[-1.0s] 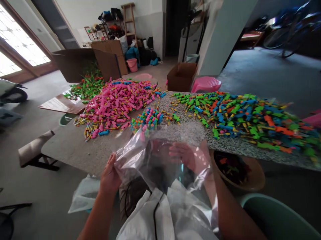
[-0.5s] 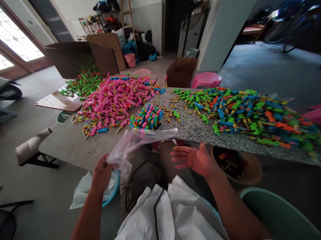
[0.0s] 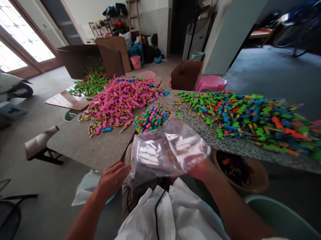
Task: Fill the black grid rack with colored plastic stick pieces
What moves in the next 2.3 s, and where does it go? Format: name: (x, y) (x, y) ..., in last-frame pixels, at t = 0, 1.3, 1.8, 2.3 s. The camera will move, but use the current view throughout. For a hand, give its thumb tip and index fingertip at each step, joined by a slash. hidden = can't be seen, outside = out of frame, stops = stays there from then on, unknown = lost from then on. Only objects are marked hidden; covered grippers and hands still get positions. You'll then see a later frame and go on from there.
clear plastic bag: (168, 150) (219, 146) (200, 143) (189, 124)
left hand: (127, 170)/(131, 170) (223, 182)/(209, 160) (177, 144)/(174, 146) (149, 133)/(147, 137)

